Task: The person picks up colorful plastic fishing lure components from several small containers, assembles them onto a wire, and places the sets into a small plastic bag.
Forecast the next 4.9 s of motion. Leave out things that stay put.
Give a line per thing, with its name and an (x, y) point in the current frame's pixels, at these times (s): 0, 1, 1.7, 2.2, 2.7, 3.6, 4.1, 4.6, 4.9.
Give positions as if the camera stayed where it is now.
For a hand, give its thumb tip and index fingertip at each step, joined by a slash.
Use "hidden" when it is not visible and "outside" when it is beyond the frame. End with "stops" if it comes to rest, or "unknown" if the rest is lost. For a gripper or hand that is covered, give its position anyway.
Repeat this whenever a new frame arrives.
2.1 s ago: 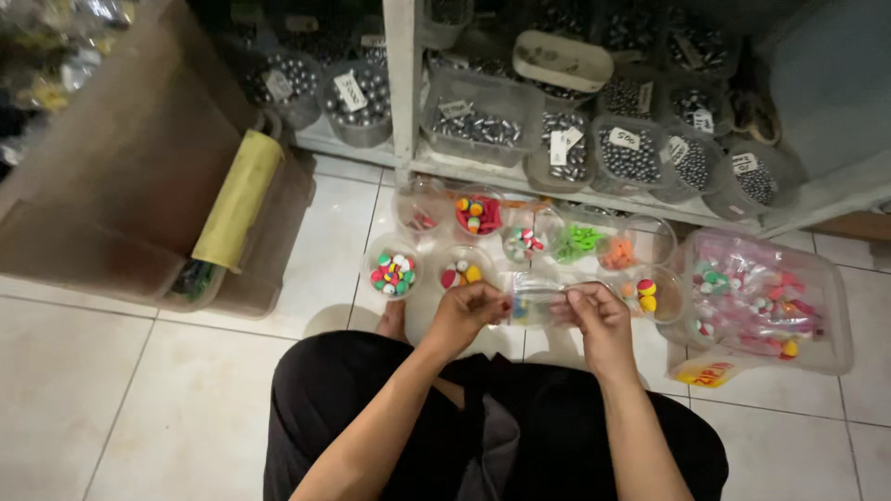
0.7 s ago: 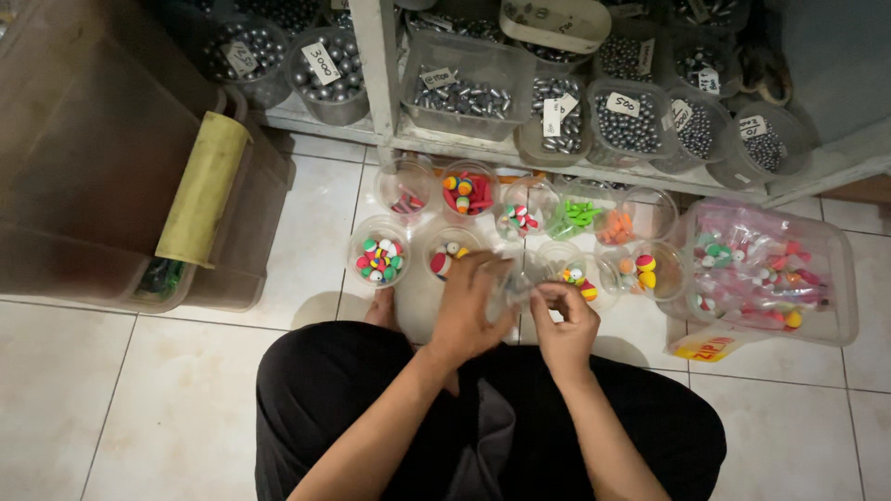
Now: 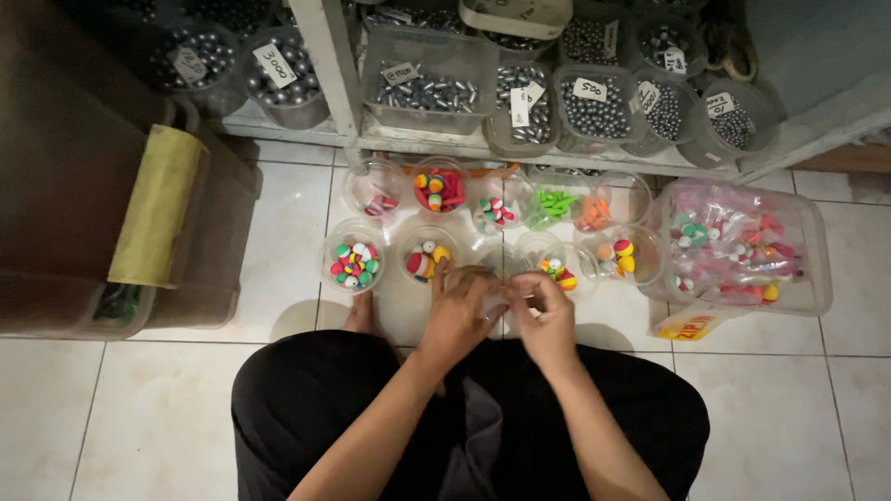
small clear zip bag: (498, 299) (483, 287) (481, 288) (481, 289) (477, 285) (473, 287) (484, 294) (475, 290) (477, 287)
red and white foam float: hidden hidden hidden hidden hidden hidden (504, 290) (472, 295) (475, 293)
left hand: (504, 310)/(497, 285) (499, 295)/(486, 271) (498, 293)/(484, 270) (490, 297)/(485, 279) (496, 289)/(479, 274) (495, 287)/(475, 268) (505, 300)/(486, 278) (496, 294)/(479, 276) (500, 292)/(478, 273)
right hand: (511, 291)/(514, 279) (550, 265)/(553, 260) (562, 265)/(565, 254) (476, 305)/(478, 317) (569, 275)/(560, 272) (553, 279)/(549, 281) (506, 291)/(515, 269) (536, 271)/(523, 262) (554, 278)/(556, 271)

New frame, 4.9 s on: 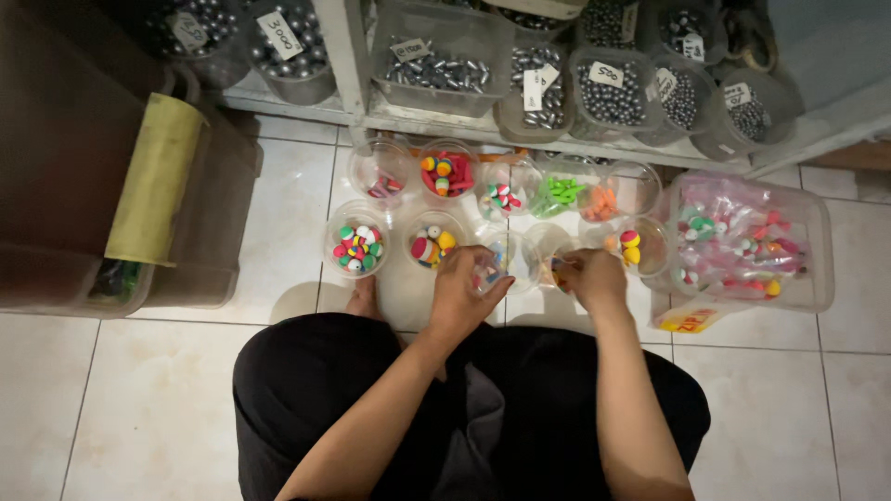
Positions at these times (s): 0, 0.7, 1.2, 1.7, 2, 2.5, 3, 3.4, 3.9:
small clear zip bag: (486, 276) (488, 280) (489, 279) (486, 278) (486, 276) (486, 276) (489, 280) (486, 290) (508, 283)
yellow and red foam float: (560, 269) (506, 275) hidden hidden hidden hidden hidden hidden hidden
green and orange foam float: hidden hidden hidden hidden hidden (557, 279) (503, 275) (505, 282) (507, 291)
left hand: (509, 281)/(488, 261) (510, 286)/(491, 263) (507, 285)/(490, 264) (508, 283)/(488, 263) (508, 282)/(488, 262) (509, 283)/(487, 260) (509, 287)/(489, 264) (498, 291)/(494, 265) (520, 317)/(511, 246)
right hand: (561, 269)/(562, 261) (517, 289)/(520, 275) (504, 277)/(494, 270) (563, 271)/(568, 272) (561, 264)/(569, 268) (565, 268)/(560, 265) (507, 287)/(510, 270) (492, 294)/(487, 298) (528, 289)/(515, 279)

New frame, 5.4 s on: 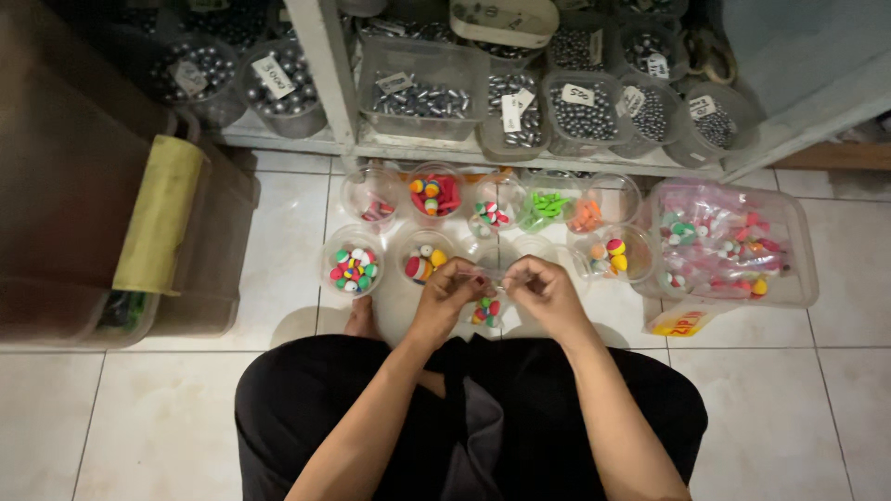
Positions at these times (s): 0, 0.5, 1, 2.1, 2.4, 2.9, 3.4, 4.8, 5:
small clear zip bag: (486, 299) (491, 302) (496, 295) (657, 263) (775, 229) (743, 231) (747, 228) stops
green and orange foam float: (482, 313) (492, 308) (501, 297) hidden hidden hidden hidden hidden hidden
left hand: (484, 281)/(483, 272) (489, 285)/(489, 281) (485, 275)/(491, 273) (465, 272)/(473, 245) (475, 265)/(483, 245) (471, 253)/(476, 240) (469, 251)/(474, 238) (526, 274)/(533, 257) (650, 317)/(662, 300)
right hand: (504, 287)/(507, 280) (496, 292)/(500, 283) (509, 279)/(508, 275) (700, 240)/(697, 245) (827, 211)/(822, 211) (774, 204)/(777, 198) (776, 222)/(781, 205) (716, 322)/(727, 300) (716, 315)/(730, 286)

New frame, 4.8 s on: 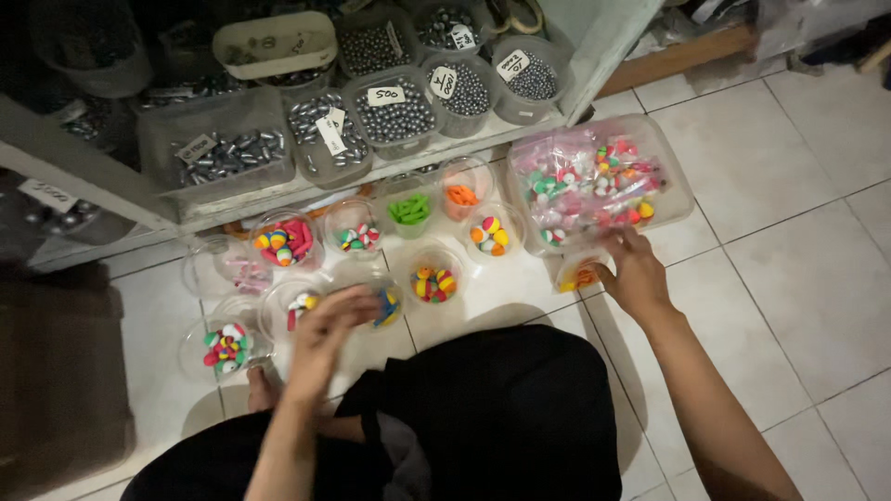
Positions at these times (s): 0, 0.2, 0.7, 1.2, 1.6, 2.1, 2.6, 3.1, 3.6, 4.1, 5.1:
pack of zip bags with yellow label: (579, 274) (579, 274) (579, 273) (575, 293) (582, 292) (573, 295) (562, 297) (575, 298) (575, 299) (564, 298) (571, 297)
small clear zip bag: hidden hidden hidden hidden hidden hidden hidden (605, 275) (598, 273) (596, 255) (447, 304)
left hand: (353, 311)/(364, 287) (491, 306)/(500, 284) (585, 284)/(586, 248) (582, 284)/(581, 283) (590, 289)/(599, 270) (564, 295)/(571, 282) (555, 288)/(562, 285) (552, 289)/(553, 292) (573, 293)/(567, 268) (562, 278)/(557, 276) (398, 295)/(424, 300)
right hand: (594, 270)/(597, 246) (591, 264)/(593, 232) (611, 281)/(620, 287) (615, 298)/(611, 297) (613, 293)/(602, 289) (603, 302)/(604, 290) (589, 304)/(587, 293) (625, 265)/(616, 265) (617, 262)/(600, 262) (631, 234)/(628, 227) (493, 290)/(490, 276)

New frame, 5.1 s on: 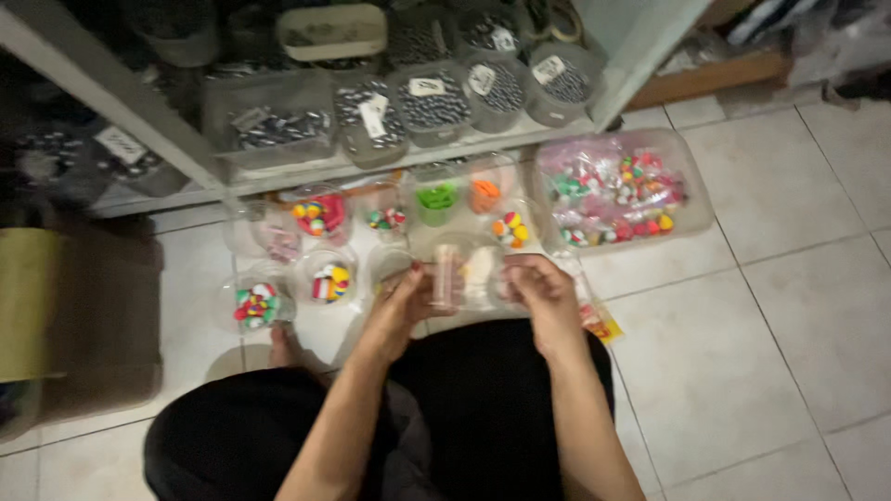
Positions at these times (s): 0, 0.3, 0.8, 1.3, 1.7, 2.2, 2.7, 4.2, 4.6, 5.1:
small clear zip bag: (466, 278) (380, 281) (368, 287) (371, 291) (359, 295) (376, 295) (361, 294) (273, 267) (322, 274) (289, 267)
orange striped foam float: hidden hidden hidden hidden hidden hidden hidden (306, 201) (304, 272) (293, 274)
left hand: (423, 264)/(445, 274) (360, 296)/(359, 289) (368, 306)/(352, 317) (369, 312)/(376, 291) (361, 302)/(358, 301) (378, 312)/(370, 314) (349, 295)/(342, 293) (298, 256)/(256, 237) (337, 283)/(303, 245) (308, 266)/(272, 245)
right hand: (509, 269)/(508, 258) (398, 263)/(390, 255) (351, 309)/(360, 300) (379, 295)/(376, 288) (362, 304)/(354, 297) (380, 305)/(377, 303) (383, 293)/(382, 297) (304, 213)/(311, 194) (308, 281)/(305, 266) (293, 248)/(285, 251)

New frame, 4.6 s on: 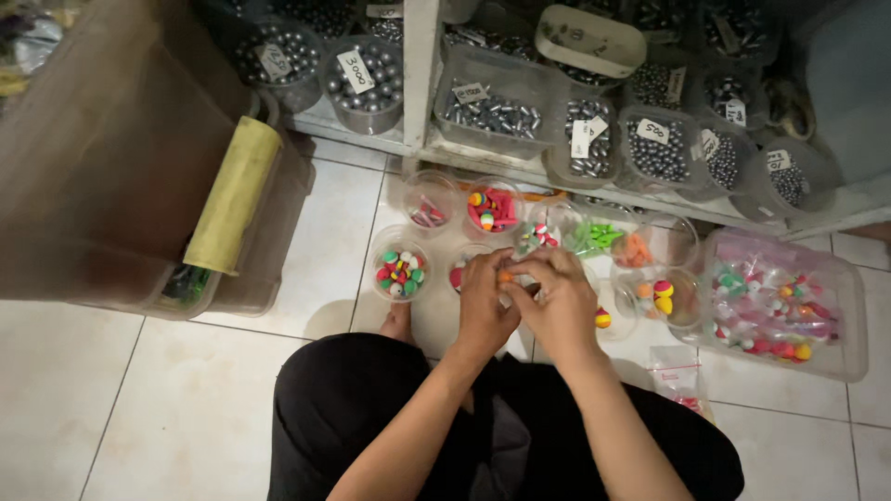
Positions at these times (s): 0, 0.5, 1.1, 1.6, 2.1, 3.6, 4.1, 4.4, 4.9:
small clear zip bag: (512, 284) (488, 265) (475, 258) (494, 275) (475, 264) (505, 275) (511, 321) (543, 333) (586, 346)
orange striped foam float: (505, 278) (493, 275) (479, 271) hidden hidden hidden hidden hidden hidden
left hand: (517, 296)/(511, 250) (505, 271)/(484, 239) (497, 258)/(463, 225) (512, 274)/(492, 240) (493, 261)/(459, 230) (510, 301)/(501, 249) (536, 363)/(517, 269) (535, 332)/(534, 316) (573, 331)/(572, 327)
right hand: (504, 288)/(510, 273) (507, 252)/(499, 251) (491, 211)/(501, 194) (490, 282)/(490, 272) (526, 217)/(512, 208) (498, 297)/(493, 288) (526, 320)/(523, 313) (570, 333)/(568, 323) (614, 345)/(621, 326)

